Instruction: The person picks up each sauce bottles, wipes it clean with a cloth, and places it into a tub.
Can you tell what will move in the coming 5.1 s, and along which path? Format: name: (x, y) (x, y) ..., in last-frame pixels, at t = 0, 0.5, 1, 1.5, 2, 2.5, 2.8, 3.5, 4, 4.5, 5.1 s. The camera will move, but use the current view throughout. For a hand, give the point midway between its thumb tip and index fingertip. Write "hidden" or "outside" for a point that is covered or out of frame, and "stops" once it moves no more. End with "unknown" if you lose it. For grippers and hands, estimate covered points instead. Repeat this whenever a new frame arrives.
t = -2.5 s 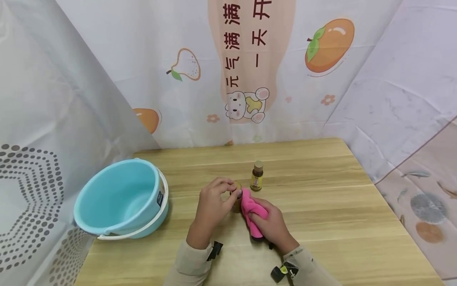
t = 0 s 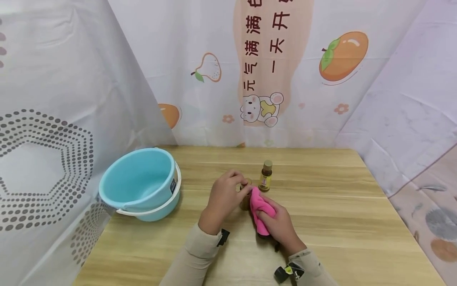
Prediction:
pink cloth: (261, 210) (262, 210) (263, 202) (263, 204) (262, 207) (262, 208) (262, 205) (261, 198) (261, 204) (261, 206) (261, 200)
right hand: (257, 205) (258, 204) (259, 199) (258, 200) (258, 202) (258, 203) (258, 200) (257, 194) (256, 199) (256, 201) (257, 195)

